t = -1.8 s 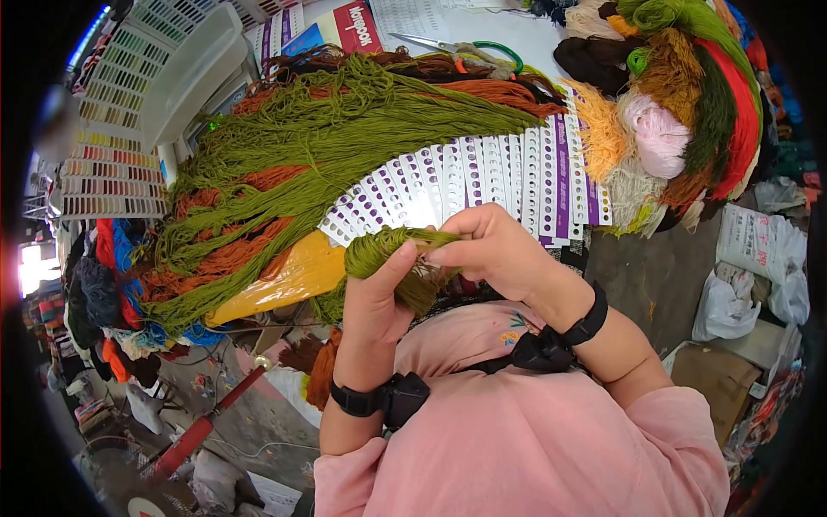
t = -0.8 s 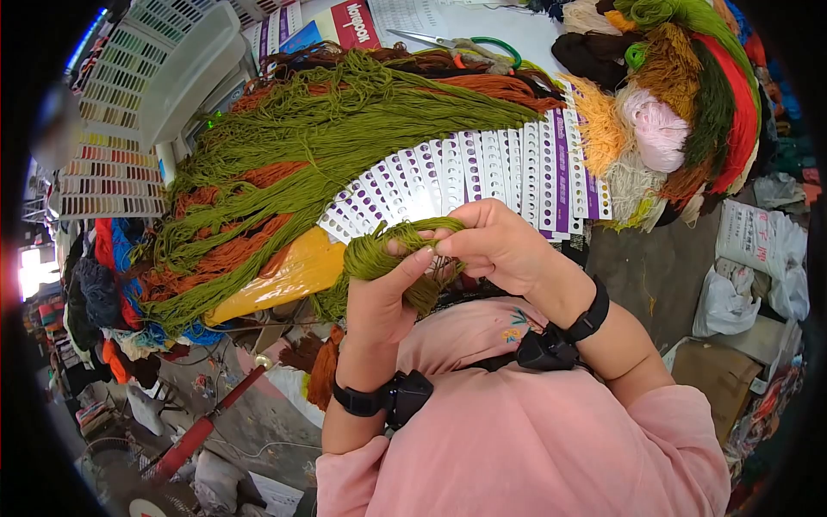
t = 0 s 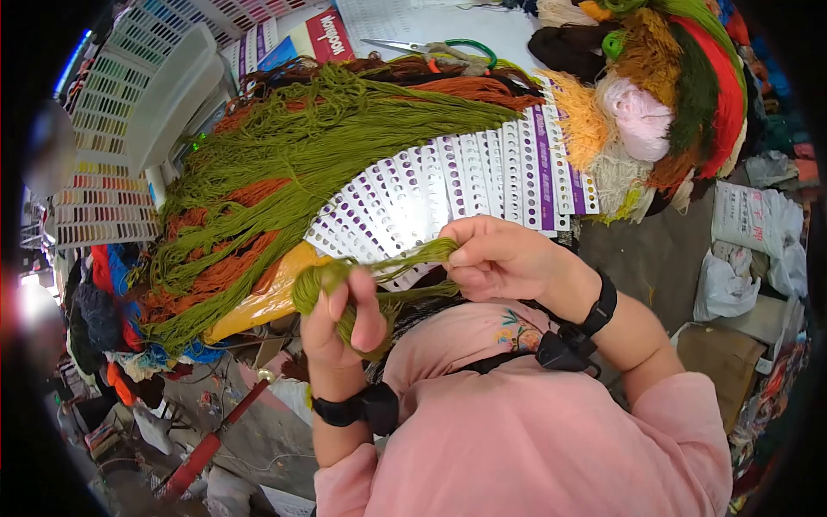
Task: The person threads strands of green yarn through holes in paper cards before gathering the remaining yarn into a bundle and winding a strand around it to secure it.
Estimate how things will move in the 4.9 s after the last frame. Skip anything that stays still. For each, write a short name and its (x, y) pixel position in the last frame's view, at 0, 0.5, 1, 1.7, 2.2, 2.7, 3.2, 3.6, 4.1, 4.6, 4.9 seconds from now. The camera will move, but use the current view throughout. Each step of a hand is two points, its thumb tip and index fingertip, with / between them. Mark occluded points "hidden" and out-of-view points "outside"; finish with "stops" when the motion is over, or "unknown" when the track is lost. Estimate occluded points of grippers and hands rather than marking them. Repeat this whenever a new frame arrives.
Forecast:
olive green yarn hank: (329, 287) (278, 301) (244, 267) (518, 121) (526, 115) (536, 117) (534, 130) (413, 146) (511, 101) (426, 162) (458, 139)
olive green yarn strands: (420, 255) (597, 163) (638, 137) (659, 124) (658, 129) (654, 139) (628, 144) (485, 91) (553, 106) (465, 105) (504, 96)
white and purple punched card: (579, 178) (579, 178) (579, 178) (564, 157) (572, 157) (569, 156) (583, 151) (579, 152) (578, 149) (566, 157) (569, 158)
left hand: (324, 285)/(349, 277) (187, 303)/(184, 298) (191, 196)/(216, 176) (542, 121)/(543, 126) (541, 99)/(541, 104) (546, 91)/(549, 93) (548, 107)/(551, 113) (369, 39)/(379, 44) (538, 114)/(537, 113) (392, 62)/(392, 75) (448, 89)/(435, 81)
right hand: (456, 257)/(449, 261) (720, 130)/(717, 118) (738, 84)/(729, 79) (559, 124)/(562, 111) (566, 132)/(568, 114) (562, 126)/(561, 110) (552, 118)/(554, 116) (552, 121)/(547, 111) (555, 108)/(549, 97) (530, 125)/(532, 107) (536, 117)/(543, 100)

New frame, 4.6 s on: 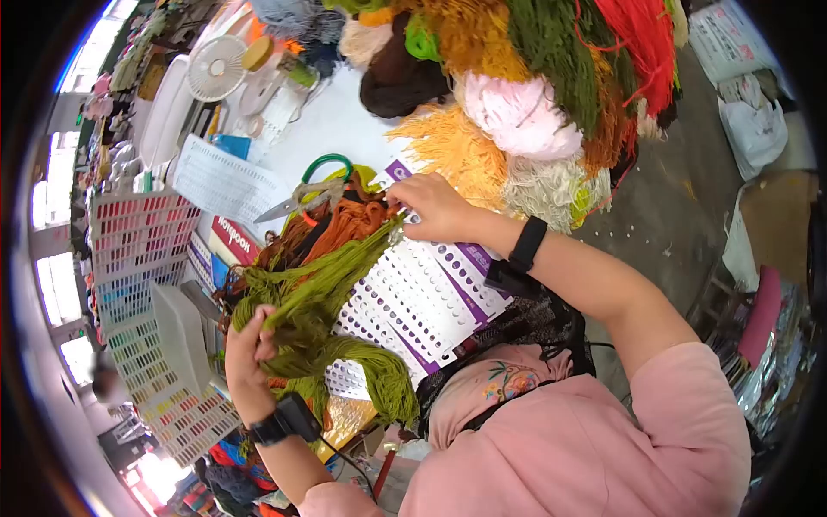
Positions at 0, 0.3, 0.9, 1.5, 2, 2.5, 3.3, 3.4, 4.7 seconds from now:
olive green yarn hank: (339, 354) (331, 354) (270, 399) (341, 495) (371, 516) (394, 499) (392, 486) (398, 477) hidden
olive green yarn strands: (339, 269) (345, 265) (308, 280) hidden hidden hidden hidden hidden hidden
white and purple punched card: (452, 252) (458, 249) (456, 251) (457, 212) stops
left hand: (259, 311)/(270, 310) (292, 335)/(289, 311) (185, 372)/(193, 370) outside outside (388, 500)/(390, 485) outside (402, 513)/(397, 514) (298, 417)/(291, 424)
right hand: (409, 227)/(398, 207) (408, 213)/(402, 189) (410, 214)/(406, 190) outside outside (412, 499)/(406, 500) (379, 467)/(360, 463) (374, 453)/(358, 448) (409, 408)/(366, 407)

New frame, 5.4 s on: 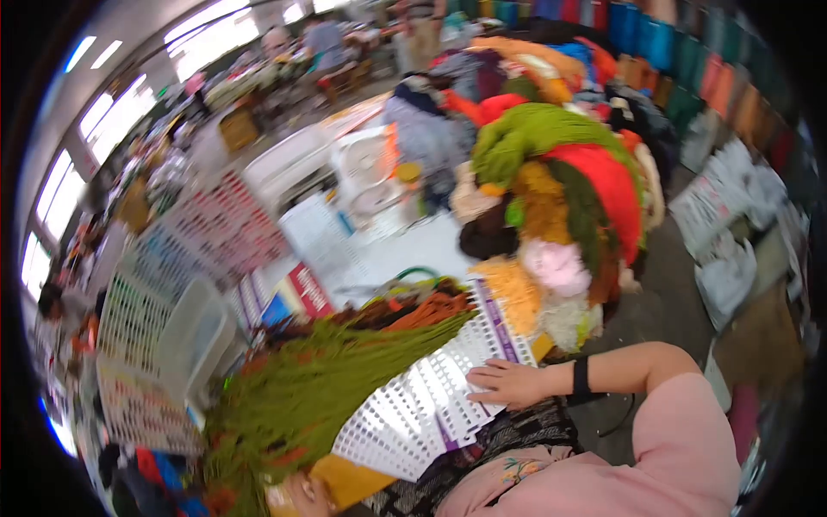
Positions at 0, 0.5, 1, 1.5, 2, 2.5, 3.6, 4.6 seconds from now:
bright green yarn hank: (556, 132) (556, 132) (537, 131) (602, 4) (154, 439) (300, 485) (302, 471) outside

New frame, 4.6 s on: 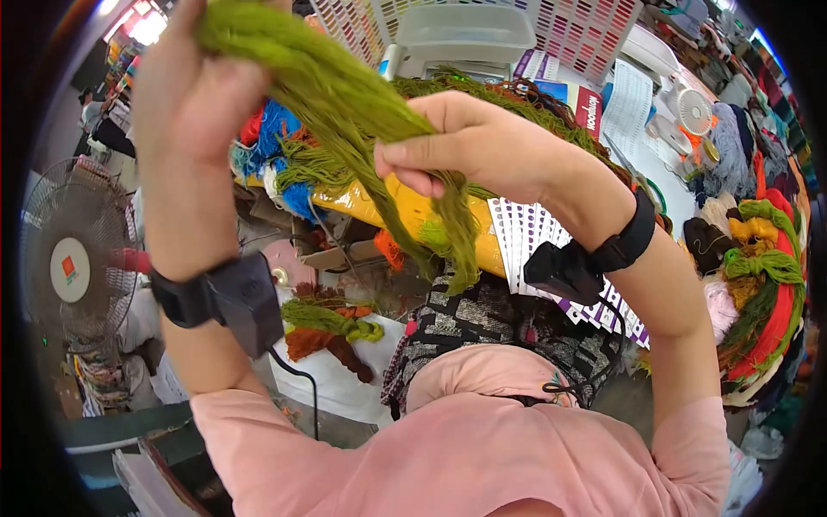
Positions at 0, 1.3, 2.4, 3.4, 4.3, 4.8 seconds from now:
bright green yarn hank: (336, 97) (522, 256) (535, 242) stops
left hand: outside (519, 232)/(546, 239) (549, 235)/(558, 236) (541, 227)/(558, 231) (548, 228)/(559, 221) (525, 214)/(555, 221)
right hand: (388, 168)/(393, 182) (550, 260)/(542, 263) (574, 251)/(566, 252) (575, 240)/(568, 240) (567, 238)/(557, 232) (568, 235)/(560, 236)

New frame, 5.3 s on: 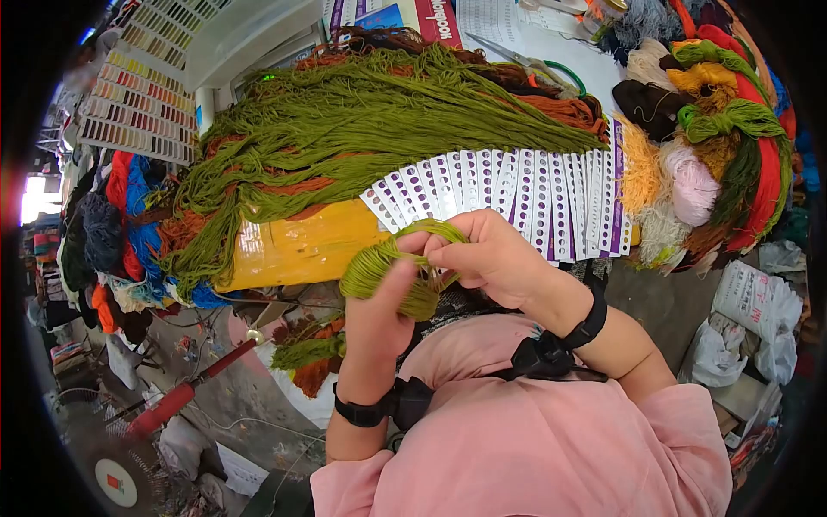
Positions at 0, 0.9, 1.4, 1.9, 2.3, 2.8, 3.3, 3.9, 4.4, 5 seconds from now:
bright green yarn hank: (385, 274) (385, 275) (386, 284) (376, 282) (355, 292) (301, 338) (258, 352) (318, 224) (308, 230) (277, 248)
bright green yarn strands: hidden hidden hidden hidden (425, 271) (475, 158) (511, 80) (447, 136) (444, 140) (433, 150)
white and purple punched card: (377, 212) (377, 212) (377, 212) (377, 212) (377, 212) (377, 212) (377, 212) (379, 249) (386, 240) (391, 247)
left hand: (386, 252)/(418, 234) (401, 255)/(414, 227) (376, 260)/(398, 233) (390, 255)/(395, 235) (382, 276)/(392, 284) (236, 376)/(235, 375) (282, 275)/(292, 264) (354, 208)/(359, 205) (335, 215)/(337, 213) (288, 219)/(292, 229)
right hand: (433, 257)/(417, 257) (426, 254)/(409, 247) (422, 248)/(410, 247) (415, 263)/(405, 266) (440, 290)/(436, 298) (618, 39)/(622, 50) (445, 127)/(441, 124) (368, 234)/(361, 198) (368, 219)/(367, 195) (364, 217)/(367, 193)

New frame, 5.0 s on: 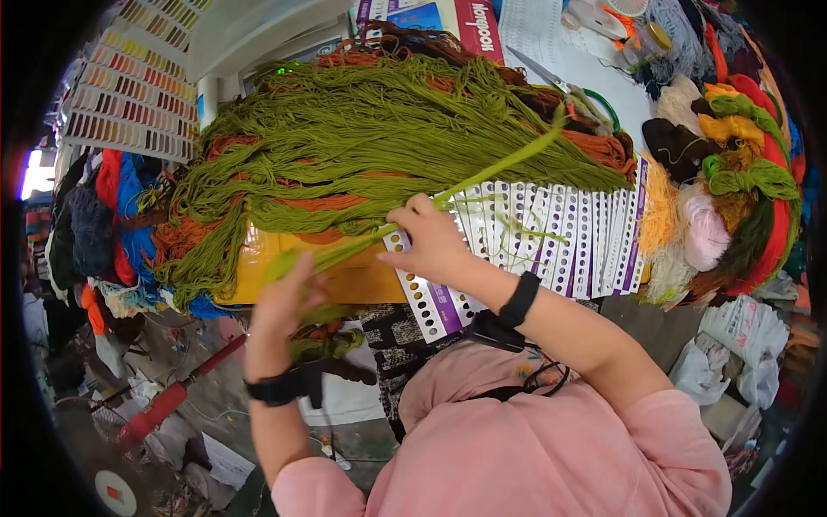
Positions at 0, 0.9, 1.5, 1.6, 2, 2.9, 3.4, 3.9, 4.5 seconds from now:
bright green yarn hank: (295, 278) (382, 338) (405, 364) (405, 366) (416, 370) (410, 371) (404, 380) stops
bright green yarn strands: (472, 181) (326, 262) stops
white and purple punched card: (424, 287) (415, 258) stops
left hand: (309, 247)/(310, 256) (352, 312)/(402, 281) (409, 337)/(429, 308) (408, 336)/(430, 306) (376, 338)/(428, 303) (361, 339)/(432, 306) (363, 349)/(418, 333) (360, 353)/(422, 320) (357, 349)/(427, 323)
right hand: (391, 248)/(396, 221) (408, 320)/(407, 323) (458, 337)/(439, 339) (457, 337)/(436, 334) (458, 325)/(451, 338) (434, 359)/(434, 357) (451, 340)/(442, 338) (444, 351)/(439, 351) (458, 342)/(449, 347)

